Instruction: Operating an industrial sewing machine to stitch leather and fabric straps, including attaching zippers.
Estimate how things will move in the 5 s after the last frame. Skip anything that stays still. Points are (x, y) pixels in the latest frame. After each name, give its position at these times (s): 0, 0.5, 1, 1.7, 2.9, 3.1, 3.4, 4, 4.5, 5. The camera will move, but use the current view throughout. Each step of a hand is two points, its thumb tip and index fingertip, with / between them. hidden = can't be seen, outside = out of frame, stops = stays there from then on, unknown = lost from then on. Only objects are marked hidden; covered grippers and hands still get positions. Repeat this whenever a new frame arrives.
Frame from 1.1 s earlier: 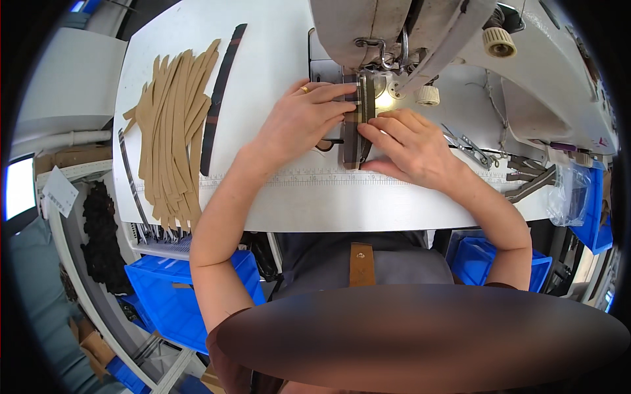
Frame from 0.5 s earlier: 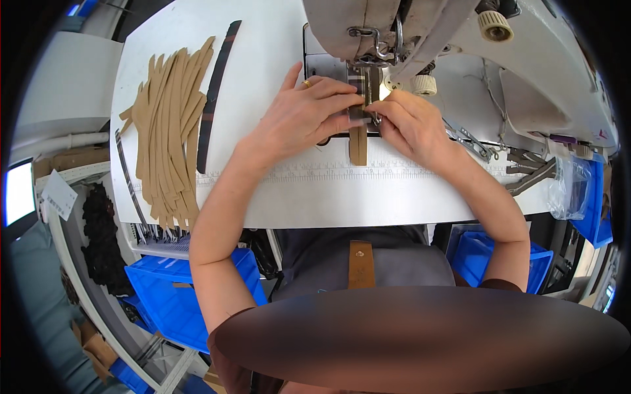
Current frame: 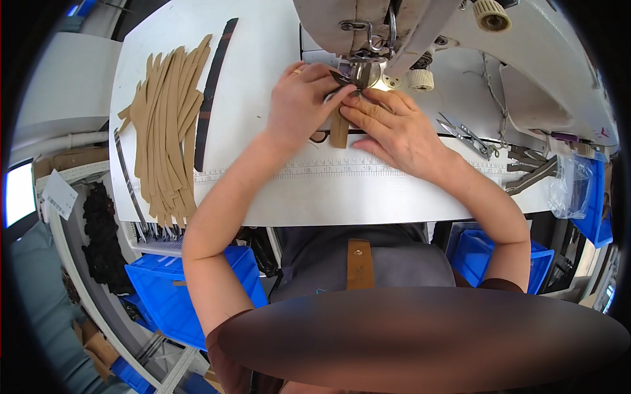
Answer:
olive zipper with dark and tan strap layers: (344, 100) (349, 94) (359, 102) stops
left hand: (345, 92)/(344, 86) (351, 81)/(348, 72) (340, 108)/(354, 85) stops
right hand: (361, 142)/(352, 111) (364, 132)/(353, 95) (369, 142)/(368, 123) (395, 70)/(396, 63) unknown

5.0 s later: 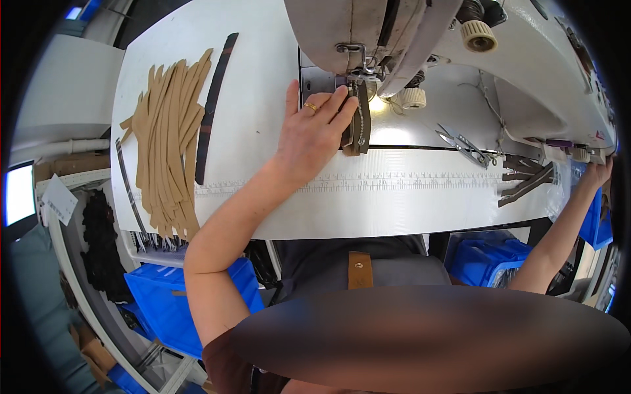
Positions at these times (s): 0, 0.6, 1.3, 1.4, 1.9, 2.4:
left hand: (335, 126)/(353, 101) (342, 127)/(351, 99) (353, 125)/(354, 101) (353, 123)/(352, 100) (351, 121)/(354, 96) (345, 127)/(354, 95)
right hand: (599, 143)/(601, 140) (372, 106)/(361, 82) (367, 108)/(367, 85) (368, 107)/(367, 84) (374, 104)/(368, 83) (377, 102)/(356, 79)

